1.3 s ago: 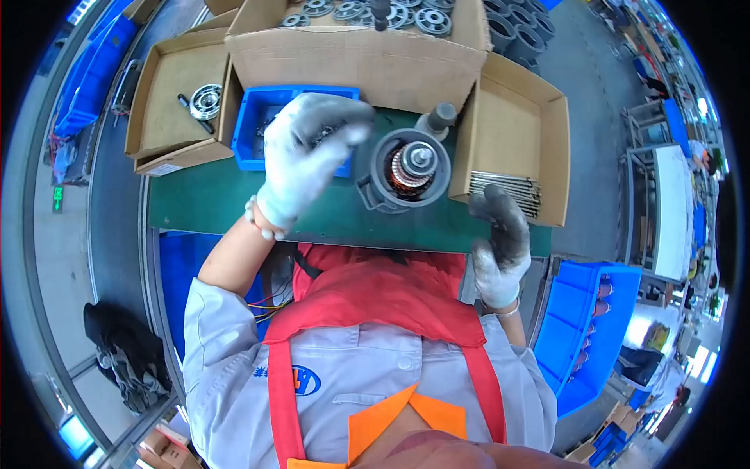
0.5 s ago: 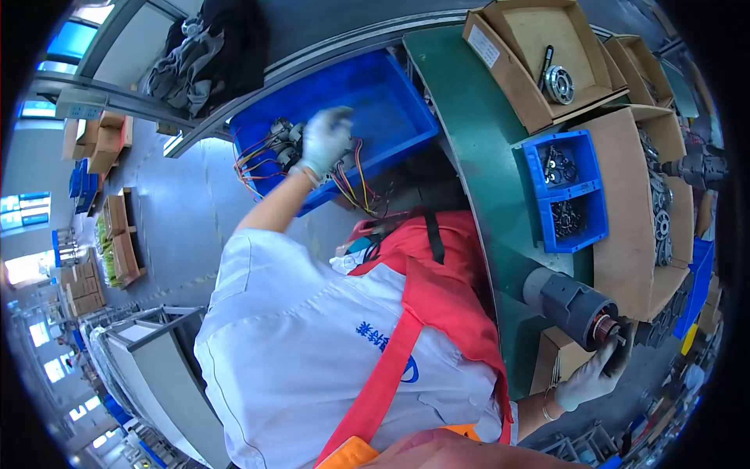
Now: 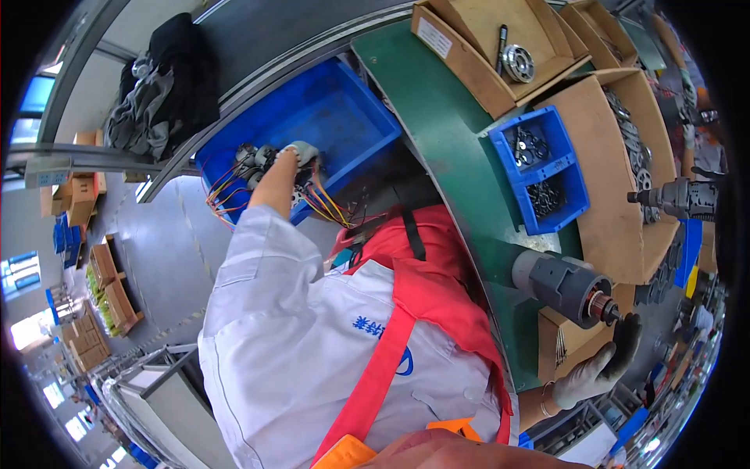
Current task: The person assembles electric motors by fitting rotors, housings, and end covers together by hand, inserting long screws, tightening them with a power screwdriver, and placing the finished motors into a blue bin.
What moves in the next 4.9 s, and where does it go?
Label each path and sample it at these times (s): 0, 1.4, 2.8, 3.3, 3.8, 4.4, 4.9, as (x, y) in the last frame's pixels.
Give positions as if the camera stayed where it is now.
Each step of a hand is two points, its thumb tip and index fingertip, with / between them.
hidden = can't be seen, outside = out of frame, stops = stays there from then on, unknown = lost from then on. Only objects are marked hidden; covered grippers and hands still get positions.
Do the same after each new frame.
slotted motor end cover with wires: hidden (626, 341) (621, 318) (616, 317) stops
left hand: (310, 165)/(303, 164) (598, 328)/(623, 307) (616, 317)/(639, 299) (607, 321)/(627, 298) (619, 317)/(628, 283) (600, 360)/(658, 285) (583, 390)/(598, 381)
right hand: (619, 345)/(638, 325) (600, 344)/(644, 339) (586, 333)/(636, 301) (587, 325)/(636, 304) (610, 349)/(632, 330) (569, 345)/(569, 339) (596, 377)/(602, 367)

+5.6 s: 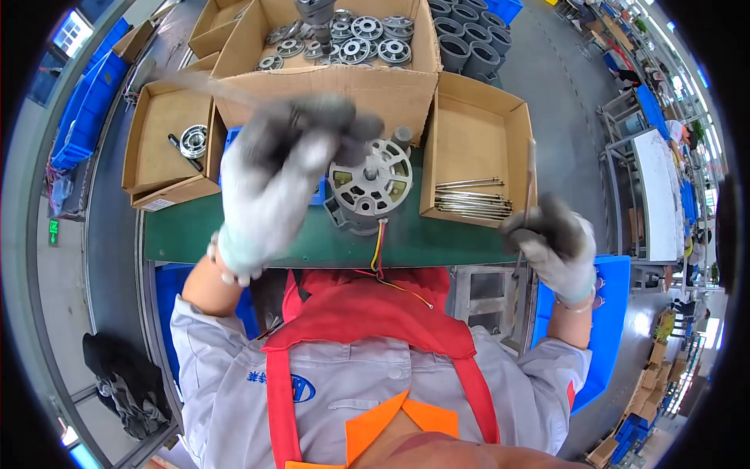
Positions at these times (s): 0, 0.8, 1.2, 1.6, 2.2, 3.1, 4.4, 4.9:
long steel screw: (234, 96) (398, 86) (417, 106) (413, 111) (416, 114) (406, 108) stops
long steel screw: (527, 223) (444, 181) (424, 187) (416, 194) hidden hidden hidden hidden
left hand: (322, 136)/(339, 111) (372, 136)/(381, 130) (369, 146)/(383, 134) (364, 150)/(377, 133) stops
right hand: (517, 242)/(509, 226) (411, 205)/(403, 183) (383, 222)/(387, 182) (386, 231)/(384, 190) (384, 220)/(375, 196) (385, 207)/(379, 188) (396, 227)/(374, 191) (398, 229)/(376, 193)

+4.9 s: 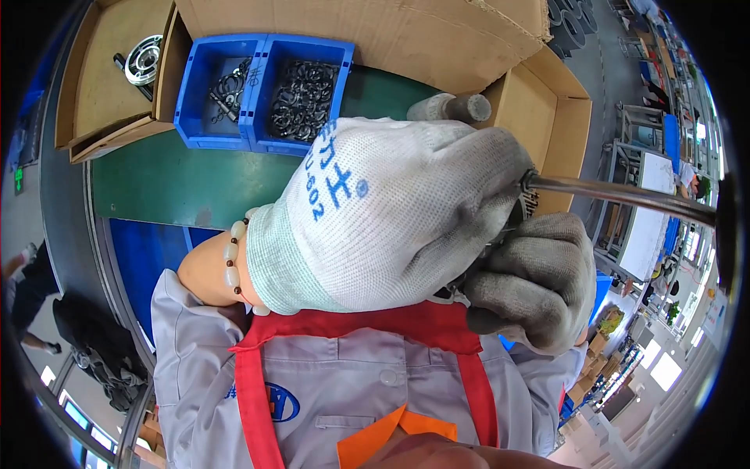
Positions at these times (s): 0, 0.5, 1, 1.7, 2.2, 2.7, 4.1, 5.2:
slotted motor end cover with wires: (483, 262) (483, 262) (483, 262) (483, 262) (483, 262) (464, 231) (450, 225) (453, 219)
long steel screw: (600, 190) (599, 189) (599, 188) (600, 188) (599, 193) (528, 176) hidden hidden
long steel screw: hidden hidden hidden hidden (474, 304) (467, 300) hidden (453, 296)
left hand: (466, 181)/(512, 167) (470, 184)/(518, 167) (465, 180)/(510, 166) (480, 184)/(509, 171) (492, 204)/(511, 174) (434, 264)/(486, 141) (442, 297)/(469, 157) (445, 294)/(470, 155)
right hand: (469, 306)/(474, 285) (471, 305)/(468, 283) (471, 307)/(469, 282) (454, 312)/(467, 285) unknown

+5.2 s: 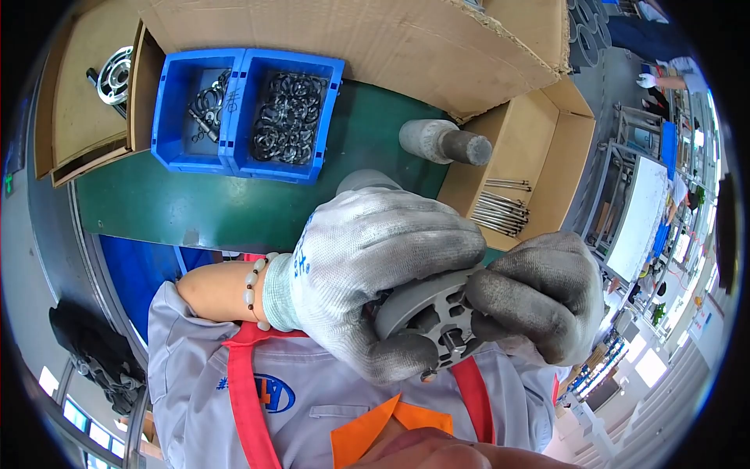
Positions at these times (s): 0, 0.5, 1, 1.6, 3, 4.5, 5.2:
slotted motor end cover with wires: (436, 317) (455, 339) (453, 342) (440, 329) (436, 310) (437, 308) (443, 326)
left hand: (421, 383)/(464, 243) (425, 356)/(465, 250) (439, 328)/(457, 241) (415, 329)/(461, 247) (427, 349)/(478, 247) (436, 345)/(476, 241) (424, 319)/(454, 236)
right hand: (474, 325)/(469, 281) (470, 333)/(495, 303) (479, 331)/(487, 296) (467, 317)/(482, 283) (460, 339)/(486, 283) (459, 336)/(483, 285) (467, 330)/(499, 288)

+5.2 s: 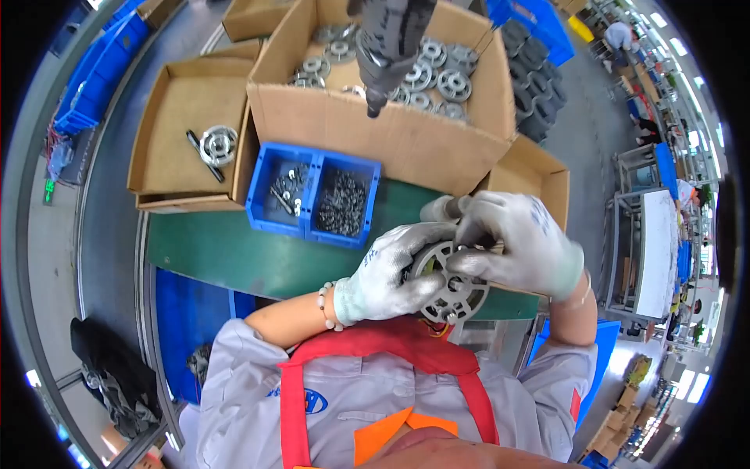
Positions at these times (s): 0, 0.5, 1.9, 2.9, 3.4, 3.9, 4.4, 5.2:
dark gray motor housing with rotor: hidden (417, 297) (418, 297) (424, 299) (427, 300) (417, 272) (430, 281) (394, 306)
slotted motor end cover with wires: (449, 281) (446, 244) (422, 240) (412, 240) (406, 240) (354, 232) (380, 231) (336, 204)
long steel screw: (452, 319) (444, 299) (434, 299) (435, 302) (435, 304) (403, 293) (423, 299) hidden
black power screwdriver: (390, 41) (520, 176) (568, 226) (521, 302) (582, 193) (513, 132) (574, 141) (345, 406)
left hand: (437, 281)/(448, 236) (433, 255)/(455, 234) (429, 253)/(446, 224) (398, 249)/(410, 232) (430, 282)/(434, 222) (397, 257)/(396, 210) (422, 266)/(428, 217) (389, 346)/(360, 240)
right hand: (459, 268)/(470, 242) (496, 185)/(471, 148) (565, 216)/(532, 178) (448, 379)/(505, 322) (520, 244)/(527, 160) (504, 267)/(505, 178) (533, 227)/(547, 120) (477, 351)/(468, 270)

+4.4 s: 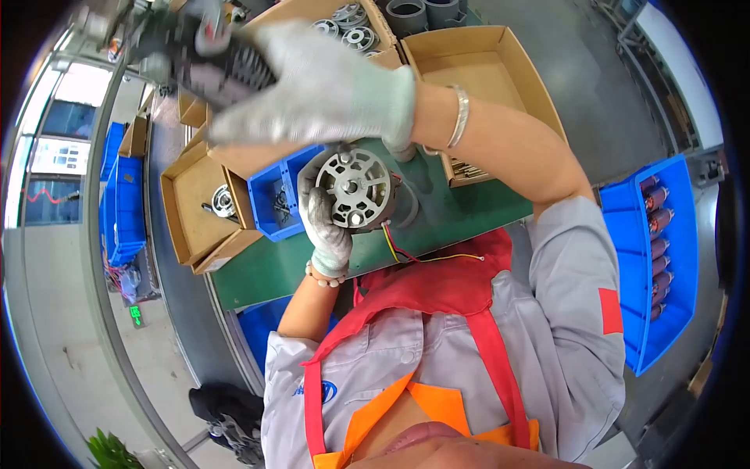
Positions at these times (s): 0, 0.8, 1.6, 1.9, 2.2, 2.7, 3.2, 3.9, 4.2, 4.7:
dark gray motor housing with rotor: (391, 204) (306, 258) (205, 370) (193, 351) (197, 330) (185, 319) stops
slotted motor end cover with wires: (354, 189) (260, 215) (182, 362) (182, 339) (190, 311) (178, 303) stops
black power screwdriver: (217, 64) (138, 245) stops
round silver end cover: hidden hidden hidden hidden hidden hidden hidden (292, 72) (342, 70) (380, 196)
left hand: (316, 192)/(325, 154) (297, 263)/(251, 200) (191, 361)/(178, 365) (188, 340)/(174, 347) (198, 319)/(185, 318) (197, 310)/(204, 305) (151, 317)/(151, 311) (231, 251)/(222, 240) (284, 206)/(283, 196) (277, 198)/(277, 185)
right hand: (221, 129)/(208, 74) (358, 237)/(338, 172) (341, 233)/(337, 217) (357, 212)/(358, 198) (311, 237)/(306, 222) (324, 236)/(310, 227) (306, 53)/(302, 50) (292, 77)/(292, 67) (337, 81)/(328, 64) (389, 232)/(375, 203)

